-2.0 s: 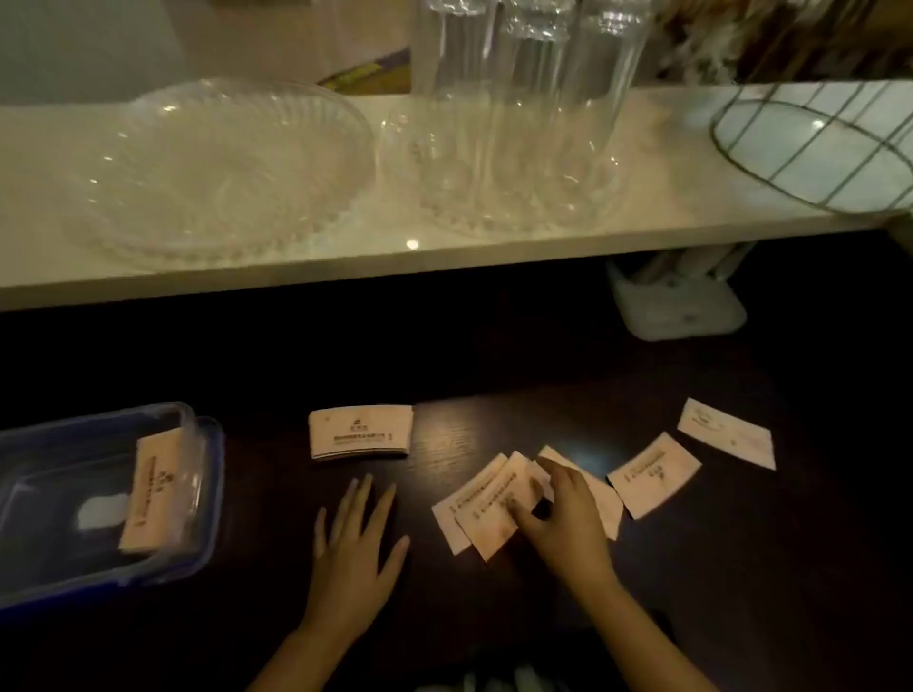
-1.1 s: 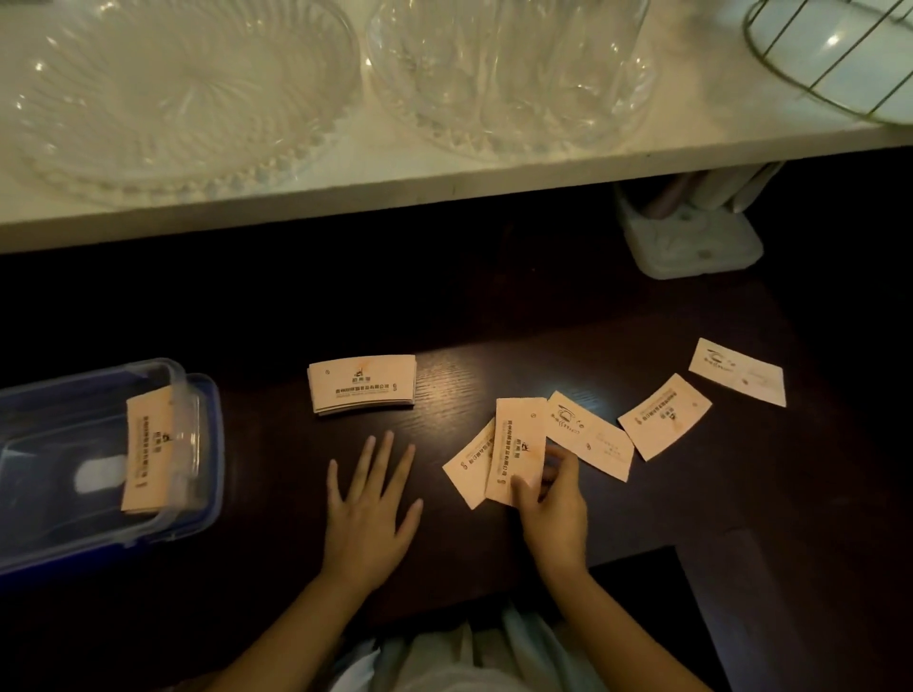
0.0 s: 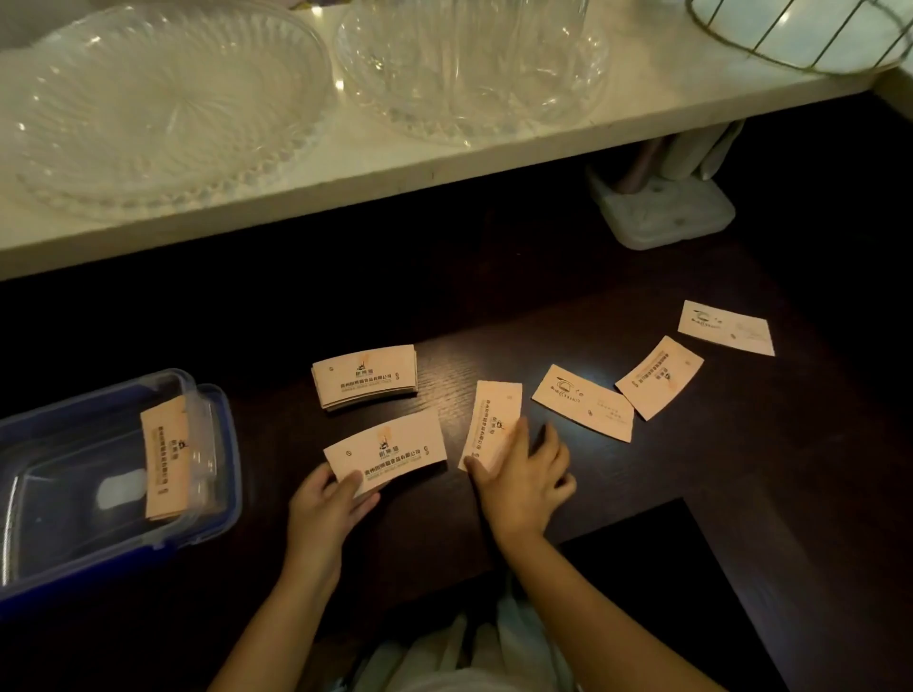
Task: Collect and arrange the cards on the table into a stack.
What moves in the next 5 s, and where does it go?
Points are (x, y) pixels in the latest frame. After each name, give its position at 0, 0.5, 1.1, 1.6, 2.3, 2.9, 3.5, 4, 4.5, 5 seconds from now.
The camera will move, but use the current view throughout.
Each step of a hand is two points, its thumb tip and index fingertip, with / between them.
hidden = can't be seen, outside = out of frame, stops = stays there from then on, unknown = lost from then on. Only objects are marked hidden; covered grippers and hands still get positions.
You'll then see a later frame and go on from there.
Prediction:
pale printed card: (387, 451) (408, 448) (460, 411) (455, 383) hidden hidden hidden hidden hidden hidden
pale printed card: (492, 427) (506, 423) (490, 430) (493, 395) (535, 390) hidden hidden hidden hidden hidden
pale printed card: (583, 402) (583, 402) (576, 397) (560, 416) (558, 428) (515, 405) (510, 391) hidden hidden hidden
pale printed card: (659, 377) (659, 377) (659, 377) (659, 377) (659, 377) (655, 378) (660, 367) (593, 390) (578, 390) (563, 378)
pale printed card: (726, 328) (726, 328) (726, 328) (726, 328) (726, 328) (726, 328) (726, 328) (726, 328) (720, 328) (701, 345)
left hand: (357, 470)/(357, 450) (375, 462)/(382, 442) (434, 444)/(440, 426) (431, 418)/(432, 397) (474, 409)/(477, 391) (487, 409)/(486, 390) (491, 398)/(482, 377) (551, 395)/(547, 370) (541, 388)/(534, 370) (528, 382)/(526, 365)
right hand: (469, 456)/(525, 416) (526, 444)/(529, 419) (569, 408)/(597, 365) (565, 431)/(554, 393) (564, 401)/(568, 390) (646, 393)/(705, 351) (675, 365)/(684, 347) (591, 368)/(583, 348) (708, 352)/(733, 290) (731, 363)/(724, 334)

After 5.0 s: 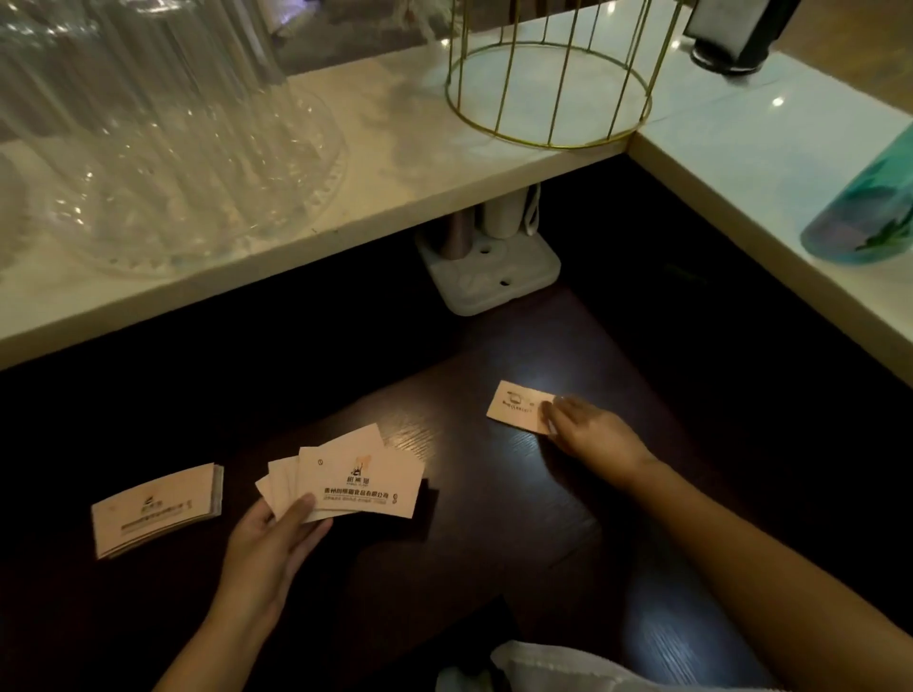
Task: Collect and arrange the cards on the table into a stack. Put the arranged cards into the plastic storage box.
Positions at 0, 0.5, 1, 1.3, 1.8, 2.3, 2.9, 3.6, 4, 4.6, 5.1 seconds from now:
pale printed card: (531, 410) (362, 492) (240, 570) hidden hidden hidden hidden hidden hidden hidden hidden
stack of printed cards: (157, 509) (157, 509) (157, 509) (157, 509) (157, 509) (159, 508) (155, 523) (207, 539) (218, 537) (80, 581) outside
left hand: (309, 499)/(309, 479) (289, 505)/(284, 485) (169, 564)/(188, 546) (129, 590)/(160, 571) (174, 599)/(154, 569) (107, 522)/(106, 500) (121, 539)/(88, 493) (156, 562)/(152, 516) (195, 572)/(175, 525) (16, 582)/(13, 544) outside
right hand: (551, 430)/(546, 398) (384, 482)/(376, 457) (277, 546)/(252, 463) (247, 572)/(210, 536) (249, 577)/(245, 520) (177, 503)/(222, 436) (189, 538)/(179, 470) (251, 553)/(243, 487) (246, 546)/(231, 490) (88, 573)/(93, 555) outside

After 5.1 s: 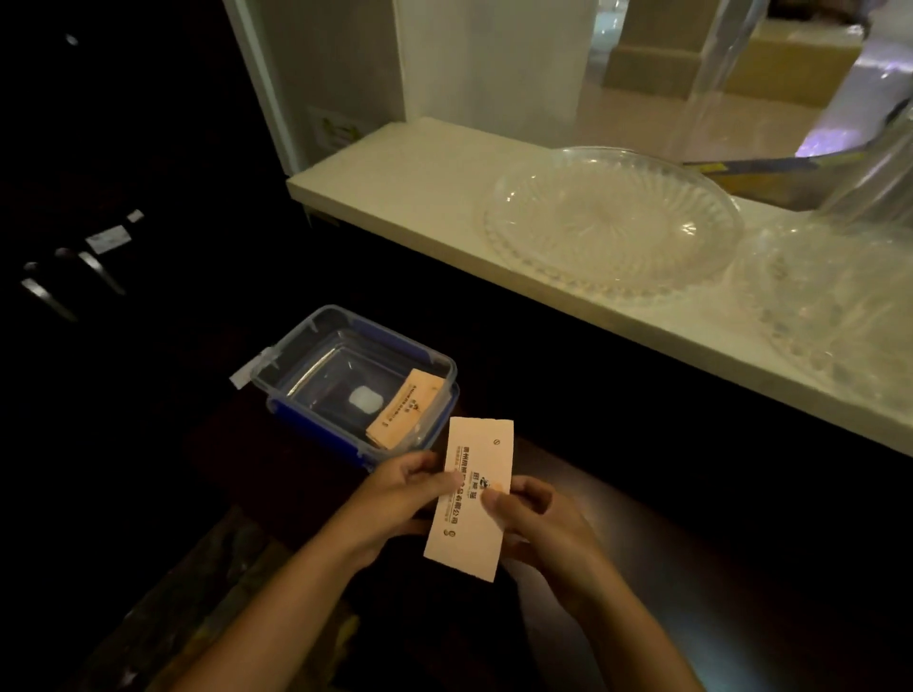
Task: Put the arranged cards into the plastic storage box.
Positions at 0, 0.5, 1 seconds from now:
stack of printed cards: (472, 495) (331, 366) (370, 393)
left hand: (460, 477)/(456, 455) (319, 351)/(325, 351) (365, 378)/(367, 379)
right hand: (479, 491)/(484, 486) (395, 382)/(396, 372) (385, 424)/(402, 412)

